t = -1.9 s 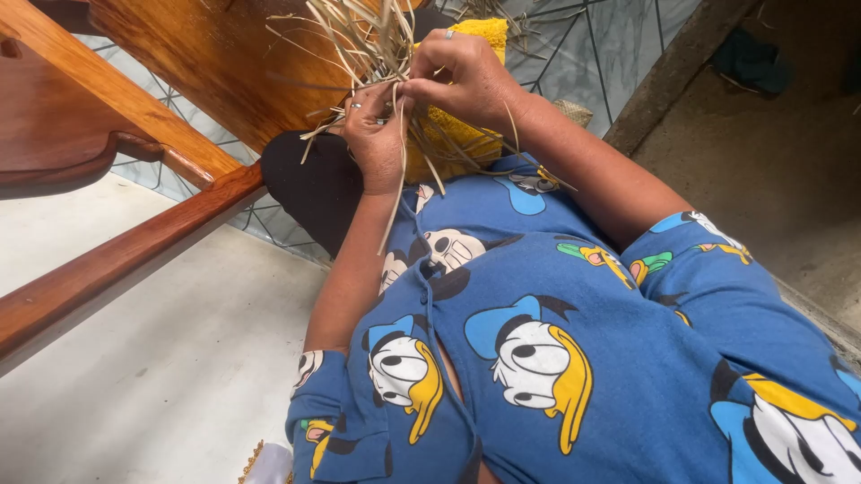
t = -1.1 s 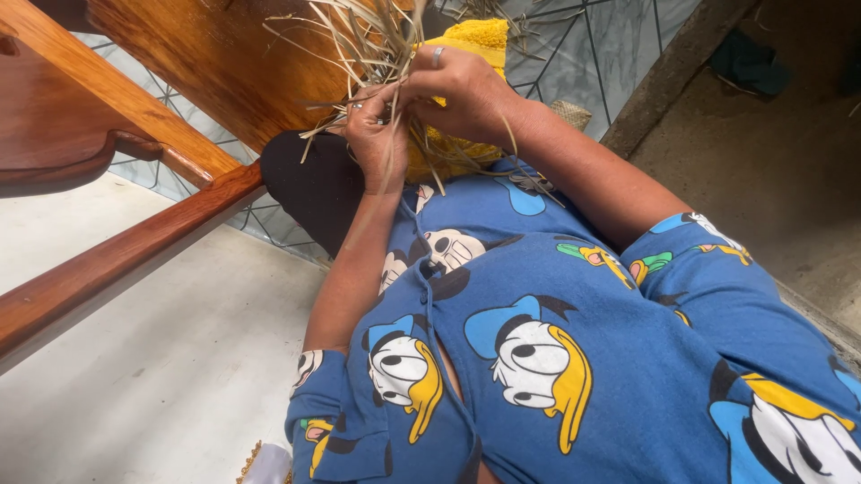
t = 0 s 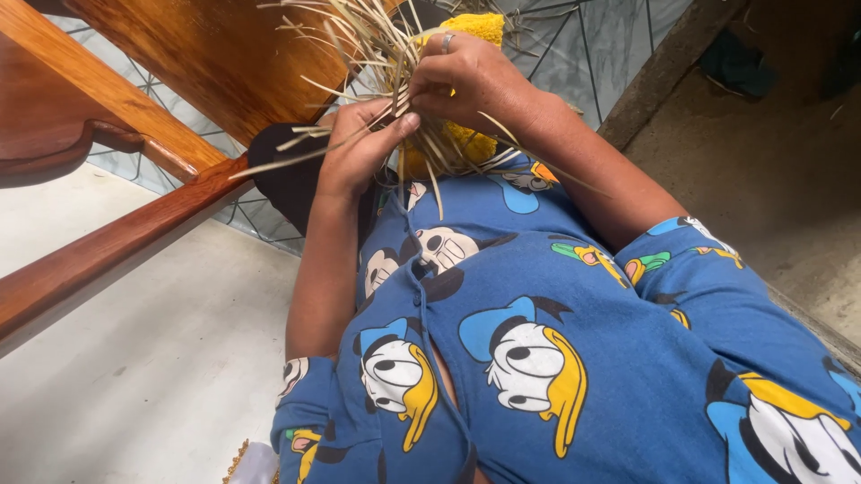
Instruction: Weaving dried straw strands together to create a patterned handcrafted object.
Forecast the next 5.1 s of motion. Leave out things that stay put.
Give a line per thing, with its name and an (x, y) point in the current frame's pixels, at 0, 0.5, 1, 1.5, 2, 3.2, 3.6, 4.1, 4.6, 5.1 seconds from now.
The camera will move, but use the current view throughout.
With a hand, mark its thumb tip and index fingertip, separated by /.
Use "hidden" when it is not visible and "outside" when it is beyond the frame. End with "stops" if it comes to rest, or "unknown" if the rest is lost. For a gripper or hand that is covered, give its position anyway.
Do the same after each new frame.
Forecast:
small woven straw basket with loose strands: (404, 78) (393, 71) (398, 68) (417, 53) (422, 48) (424, 56) (415, 49) (410, 50) (436, 57) (439, 62)
left hand: (417, 117)/(400, 135) (402, 101)/(396, 95) (400, 100)/(408, 98) (410, 89)/(431, 76) (423, 58)/(421, 86) (438, 76)/(430, 96) (436, 78)/(439, 75) (437, 79)/(431, 94) (428, 88)/(429, 105) (428, 87)/(440, 78)
right hand: (412, 97)/(419, 99) (425, 95)/(405, 91) (429, 84)/(407, 92) (450, 69)/(431, 73) (444, 53)/(429, 62) (439, 82)/(426, 90) (424, 63)/(424, 68) (413, 69)/(424, 72) (427, 112)/(438, 107) (462, 75)/(455, 76)

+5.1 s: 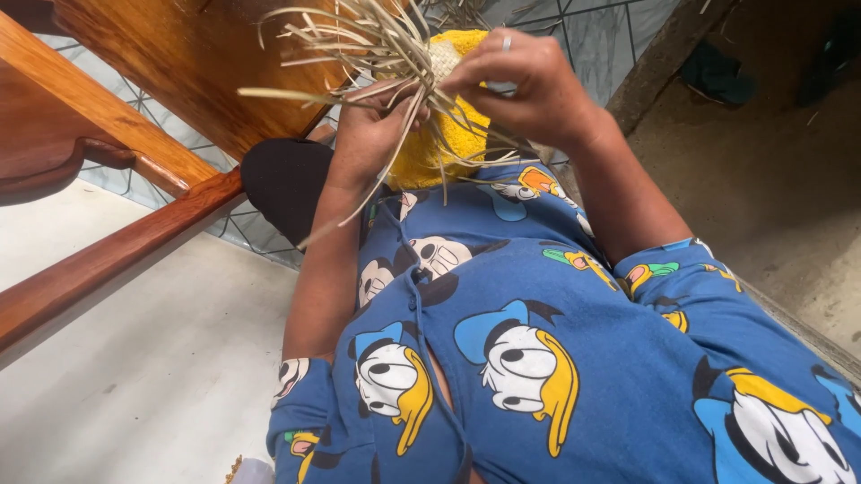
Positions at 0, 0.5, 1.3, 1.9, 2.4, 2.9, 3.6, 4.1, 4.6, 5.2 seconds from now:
small woven straw basket with loose strands: (430, 73) (421, 79) (421, 79) (425, 82) (420, 80) (430, 87) (423, 84) (415, 81) (430, 85) (426, 80)
left hand: (420, 96)/(431, 88) (426, 113)/(432, 98) (435, 112)/(436, 115) (434, 111)/(436, 98) (433, 109)/(434, 98) (422, 102)/(423, 107) (431, 102)/(431, 103) (423, 107)/(429, 112) (427, 108)/(422, 120) (414, 113)/(434, 99)
right hand: (452, 84)/(446, 85) (428, 88)/(434, 89) (442, 102)/(438, 103) (446, 96)/(438, 103) (426, 97)/(437, 87) (456, 108)/(451, 125) (449, 76)/(427, 70) (404, 117)/(399, 115) (428, 131)/(434, 128) (418, 147)/(420, 144)

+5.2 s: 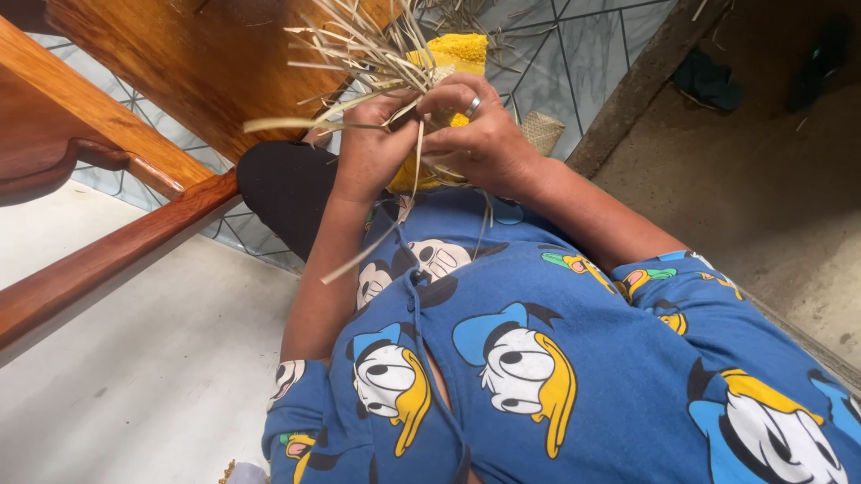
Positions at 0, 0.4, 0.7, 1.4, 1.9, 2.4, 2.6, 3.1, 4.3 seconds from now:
left hand: (413, 118)/(433, 104) (426, 113)/(418, 121) (421, 114)/(431, 111) (439, 123)/(437, 124) (431, 118)/(439, 107) (425, 118)/(427, 102) (431, 117)/(434, 108) (417, 112)/(426, 108) (434, 117)/(420, 107)
right hand: (417, 152)/(419, 149) (436, 111)/(433, 109) (432, 101)/(439, 101) (433, 113)/(448, 110) (444, 127)/(440, 128) (437, 93)/(431, 92) (423, 98)/(431, 101) (444, 115)/(451, 137) (416, 166)/(415, 169)

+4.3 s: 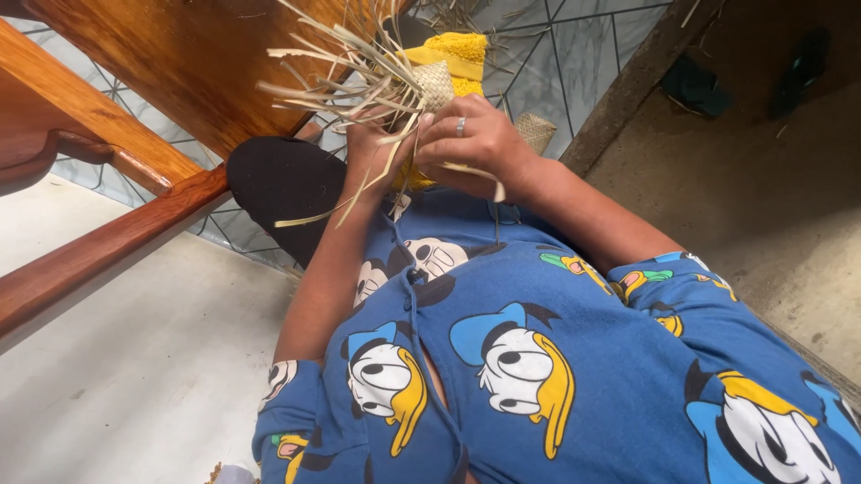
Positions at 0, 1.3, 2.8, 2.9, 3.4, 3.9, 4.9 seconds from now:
small woven straw basket with loose strands: (425, 91) (404, 76) (419, 80) (414, 79) (413, 82) (408, 81) (416, 81)
left hand: (435, 112)/(420, 101) (397, 108)/(413, 91) (423, 100)/(430, 91) (427, 108)/(435, 98) (424, 108)/(429, 118) (421, 113)/(428, 99) (431, 115)/(432, 103)
right hand: (418, 161)/(417, 164) (409, 89)/(422, 87) (448, 93)/(433, 102) (446, 84)/(425, 94) (437, 99)/(430, 94) (415, 90)/(428, 88) (434, 92)/(425, 93)

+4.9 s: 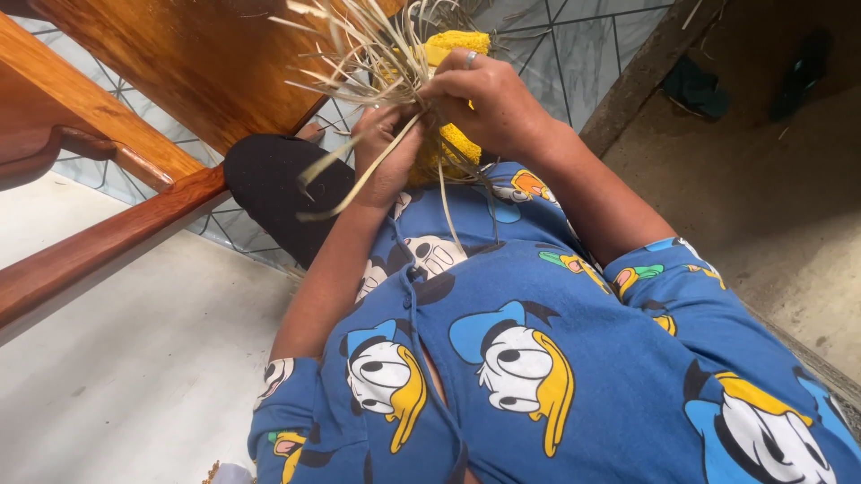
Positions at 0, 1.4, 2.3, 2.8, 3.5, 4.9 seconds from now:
small woven straw basket with loose strands: (414, 83) (418, 88) (420, 97) (419, 96) (342, 134) (280, 163)
left hand: (429, 116)/(431, 104) (415, 132)/(415, 111) (423, 121)/(415, 122) (421, 141)/(416, 125) (330, 153)/(315, 124) (265, 194)/(262, 174)
right hand: (433, 94)/(424, 95) (420, 130)/(413, 133) (428, 159)/(430, 163) (399, 202)/(397, 204) (418, 141)/(405, 100) (317, 156)/(300, 134)

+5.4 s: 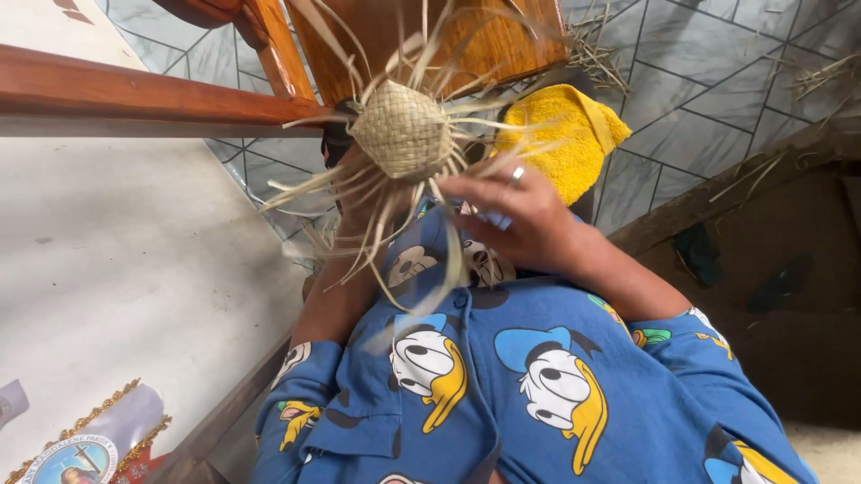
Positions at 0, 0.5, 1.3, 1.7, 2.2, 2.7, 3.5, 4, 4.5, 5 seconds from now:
small woven straw basket with loose strands: (400, 132) (380, 143) (369, 149) (440, 110) (538, 127) (537, 137) (538, 143) (543, 106) (465, 111) (413, 161)
left hand: (414, 136)/(418, 102) (410, 125)/(414, 99) (403, 123)/(410, 103) (395, 102)/(405, 89) (530, 147)/(544, 135) (512, 143)/(526, 153) (532, 148)/(521, 157) unknown
right hand: (458, 209)/(441, 183) (450, 265)/(430, 260) (473, 298)/(456, 299) (487, 205)/(480, 200) (551, 150)/(553, 144) (543, 148)/(542, 147) (553, 143)/(559, 144) (513, 129)/(525, 121) (483, 206)/(486, 197) (424, 182)/(412, 177)

